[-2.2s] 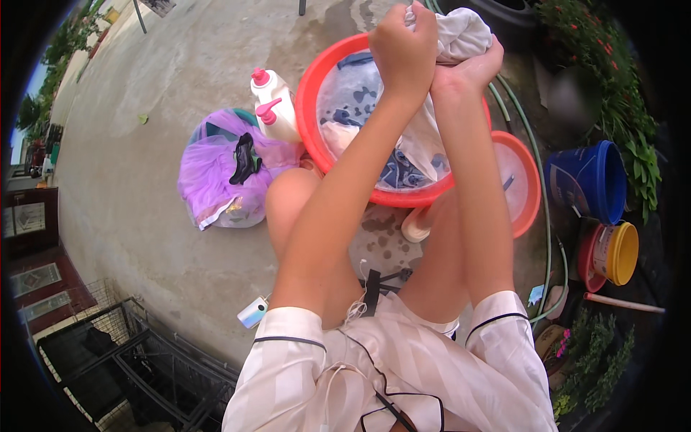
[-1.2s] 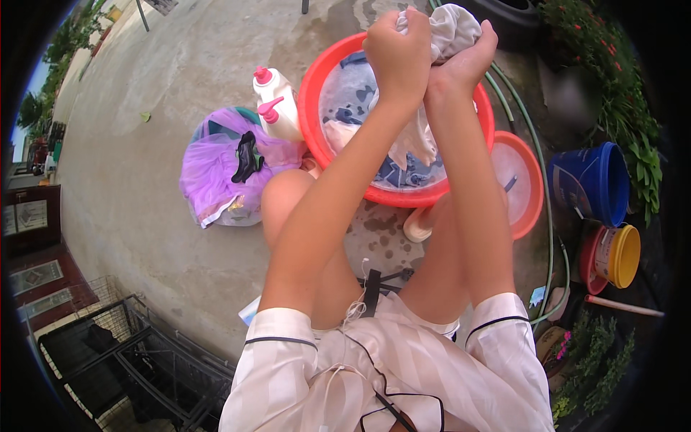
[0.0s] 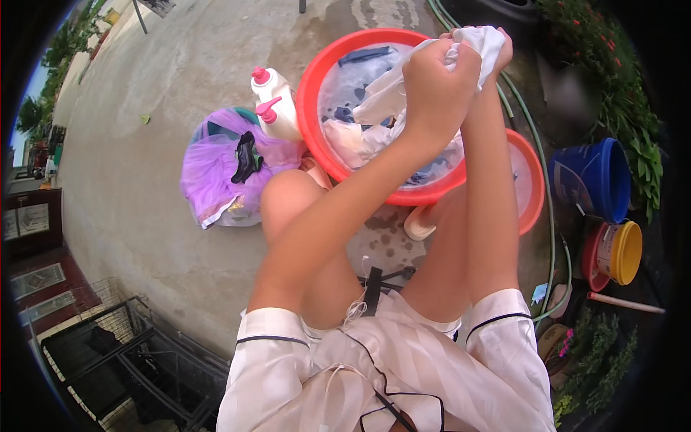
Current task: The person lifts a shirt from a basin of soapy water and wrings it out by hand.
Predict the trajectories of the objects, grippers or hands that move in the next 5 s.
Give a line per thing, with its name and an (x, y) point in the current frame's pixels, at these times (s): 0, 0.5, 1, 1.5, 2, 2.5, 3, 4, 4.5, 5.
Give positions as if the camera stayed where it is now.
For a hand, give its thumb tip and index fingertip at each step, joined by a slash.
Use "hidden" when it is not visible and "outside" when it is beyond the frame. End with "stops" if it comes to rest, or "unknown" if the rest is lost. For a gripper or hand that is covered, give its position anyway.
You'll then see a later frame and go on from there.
wet white shirt: (473, 45) (443, 38) (476, 44) (408, 47) (413, 68) (454, 44) (399, 90) (450, 44) (447, 46) (395, 97)
left hand: (467, 46)/(464, 71) (403, 9)/(410, 35) (462, 41)/(456, 66) outside/(392, 18) outside (456, 26)/(450, 54) (396, 9)/(384, 25) (467, 35)/(442, 47) (463, 41)/(440, 55) (389, 7)/(390, 19)
right hand: (498, 29)/(473, 27) (498, 40)/(465, 11) (499, 32)/(479, 25) (441, 11)/(419, 8) (421, 9)/outside (469, 10)/(460, 22) (421, 23)/(403, 28) (459, 22)/(443, 30) (448, 18)/(429, 26) (421, 21)/(404, 29)

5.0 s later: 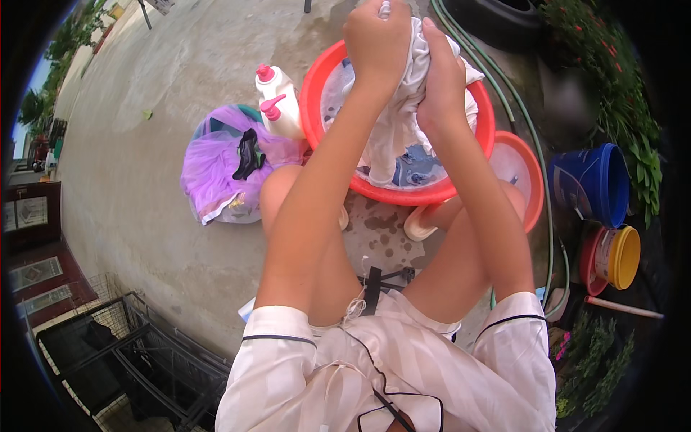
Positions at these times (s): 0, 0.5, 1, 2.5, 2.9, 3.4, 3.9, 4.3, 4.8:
wet white shirt: (404, 95) (407, 90) (408, 133) (407, 91) (419, 93) (446, 47) (432, 97) (417, 90) (451, 44)
left hand: (401, 8)/(402, 20) (406, 7)/(402, 22) (450, 25)/(433, 44) (402, 10)/(398, 24) (414, 15)/(410, 21) (459, 41)/(442, 53) (430, 24)/(420, 34) (414, 11)/(415, 16) (455, 33)/(441, 49)
right hand: (432, 23)/(415, 30) (438, 24)/(425, 34) (464, 21)/(450, 32) (432, 20)/(425, 35) (445, 22)/(433, 31) (462, 27)/(442, 21) (459, 24)/(449, 29) (451, 24)/(441, 33) (468, 28)/(462, 35)

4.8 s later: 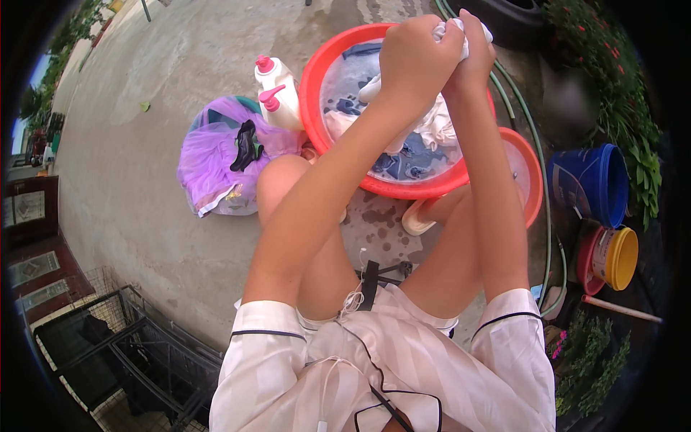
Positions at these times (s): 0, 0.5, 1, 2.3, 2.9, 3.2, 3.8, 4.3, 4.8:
wet white shirt: (445, 35) (425, 93) (393, 88) (406, 87) (385, 74) (376, 80) (434, 58) (433, 68) (415, 52)
left hand: (449, 23)/(434, 40) (432, 14)/(422, 28) outside/(389, 4) (396, 6)/(394, 5) outside outside (436, 81)/(418, 65) (399, 104)/(395, 91) outside
right hand: (461, 19)/(455, 26) (452, 14)/(445, 24) (421, 17)/(412, 22) (435, 15)/(423, 13) (401, 16)/(395, 13) (383, 78)/(379, 46) (461, 24)/(452, 18) (512, 22)/(498, 6) (489, 17)/outside

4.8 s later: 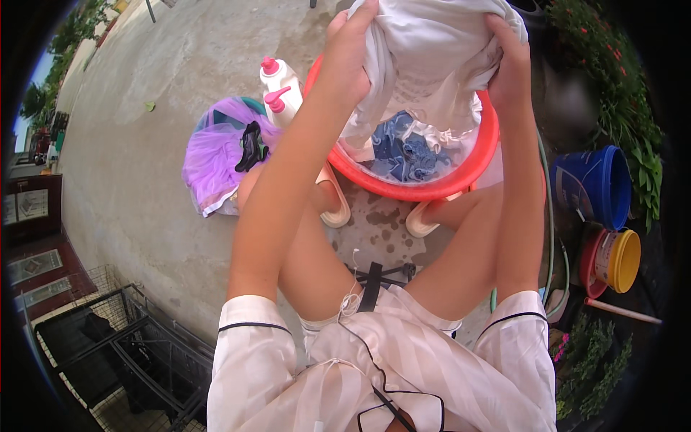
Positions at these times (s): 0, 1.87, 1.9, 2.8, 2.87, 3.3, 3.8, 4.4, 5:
wet white shirt: (426, 54) (437, 68) (441, 65) (424, 82) (417, 81) (447, 79) (479, 63) (466, 56) (483, 65)
left hand: outside (419, 8)/(424, 22) (427, 6)/(432, 18) (430, 2)/(416, 12) outside/(408, 3) (459, 22)/(437, 29) (490, 49)/(467, 47) (481, 49)/(459, 50) (485, 53)/(456, 54)
right hand: (500, 21)/(486, 2) (436, 23)/(439, 28) (452, 17)/(449, 23) (456, 25)/(433, 23) (448, 25)/(428, 23) (470, 22)/(445, 22) (472, 25)/(448, 27) (461, 31)/(439, 31) (468, 29)/(450, 31)

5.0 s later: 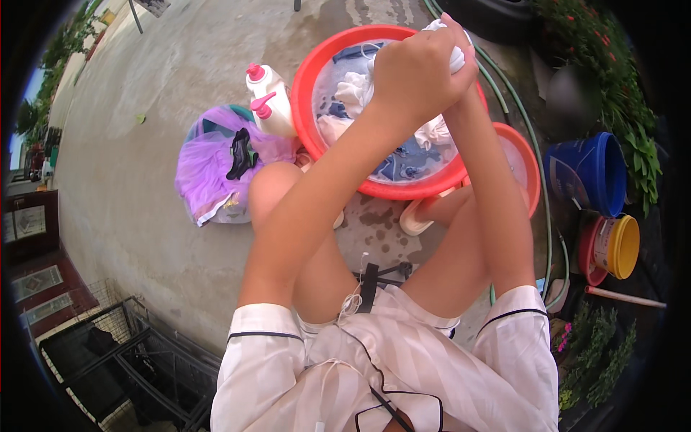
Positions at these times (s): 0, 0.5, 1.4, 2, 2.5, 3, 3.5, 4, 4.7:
wet white shirt: (455, 58) (430, 42) (401, 87) (399, 85) (437, 75) (419, 83) (406, 86) (390, 86) (402, 81)
left hand: (455, 46)/(426, 50) (444, 35)/(420, 40) (401, 13)/(383, 21) (397, 6)/(384, 19) (428, 19)/(409, 42) (421, 16)/(406, 35) (406, 17)/(389, 27) outside/(379, 4) (394, 5)/(391, 23)
right hand: (438, 23)/(419, 28) (435, 18)/(418, 23) (426, 16)/(411, 24) (425, 16)/(414, 28) (446, 15)/(432, 18) (430, 14)/(419, 19) (421, 16)/(414, 26) (406, 13)/(398, 27) (421, 18)/(412, 24)

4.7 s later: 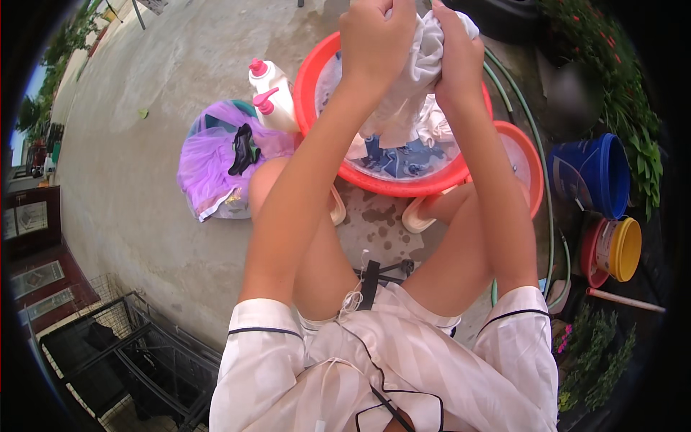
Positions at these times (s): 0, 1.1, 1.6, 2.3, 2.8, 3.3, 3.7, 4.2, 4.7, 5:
wet white shirt: (412, 78) (387, 85) (396, 62) (392, 52) (387, 60) (390, 53) (364, 71) (394, 70) (419, 72) (411, 74)
left hand: (406, 1)/(402, 18) outside/(369, 12) (380, 3)/(370, 11) (357, 2)/(369, 9) outside/(381, 15) outside/(371, 0) outside outside/(384, 9) (425, 18)/(408, 36) (410, 10)/(400, 27)
right hand: (432, 15)/(423, 20) (402, 15)/(392, 30) (436, 8)/(427, 8) outside (402, 0)/(394, 0) outside (397, 1)/outside (429, 3)/outside (439, 10)/(420, 17) (428, 9)/(412, 14)

